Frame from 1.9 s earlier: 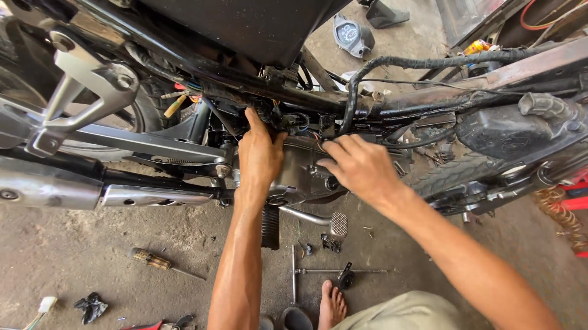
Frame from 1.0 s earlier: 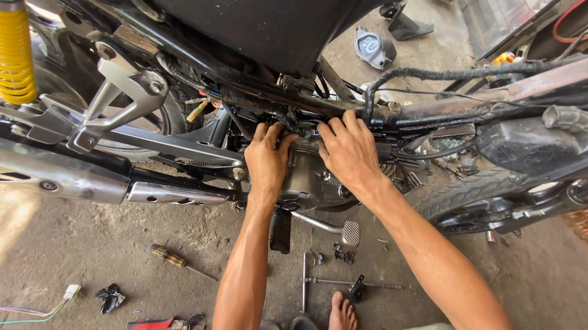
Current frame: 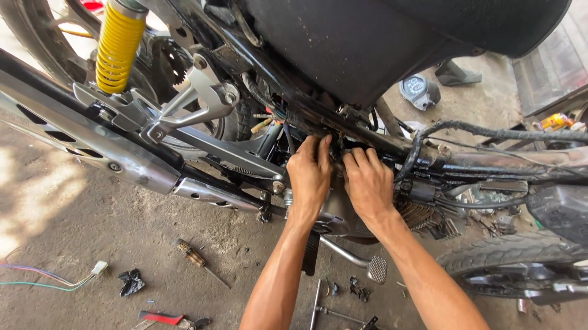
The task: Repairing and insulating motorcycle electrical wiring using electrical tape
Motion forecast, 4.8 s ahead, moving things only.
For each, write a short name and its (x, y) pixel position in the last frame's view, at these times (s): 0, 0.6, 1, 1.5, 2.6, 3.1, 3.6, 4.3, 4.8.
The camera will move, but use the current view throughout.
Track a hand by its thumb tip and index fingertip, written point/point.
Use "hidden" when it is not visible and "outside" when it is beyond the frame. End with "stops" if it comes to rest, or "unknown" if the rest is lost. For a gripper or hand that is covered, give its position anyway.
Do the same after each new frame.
left hand: (328, 137)/(326, 142) (317, 123)/(314, 134) (315, 114)/(312, 132) (314, 131)/(324, 144) (369, 203)/(356, 203) (369, 197)/(360, 196) (360, 185)/(355, 185) (354, 186)/(353, 186) (338, 187)/(324, 182)
right hand: (348, 169)/(347, 160) (341, 167)/(348, 156) (343, 149)/(360, 139) (332, 129)/(346, 109) (335, 118)/(329, 110) (338, 117)/(332, 117) (340, 115)/(334, 111) (327, 126)/(330, 115) (320, 128)/(340, 116)

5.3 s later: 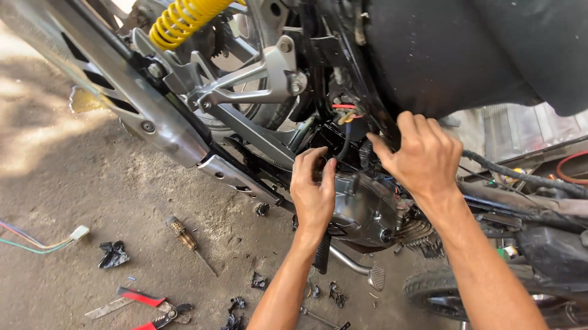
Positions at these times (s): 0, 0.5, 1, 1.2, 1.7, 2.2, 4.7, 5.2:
left hand: (334, 161)/(328, 150) (323, 144)/(316, 137) (365, 126)/(348, 124) (360, 140)/(353, 130) (369, 130)/(369, 123) (373, 134)/(373, 127) unknown
right hand: (372, 139)/(404, 131) (372, 139)/(408, 130) (370, 136)/(410, 128) (372, 135)/(414, 128) (381, 145)/(411, 120) (375, 142)/(407, 118) outside outside

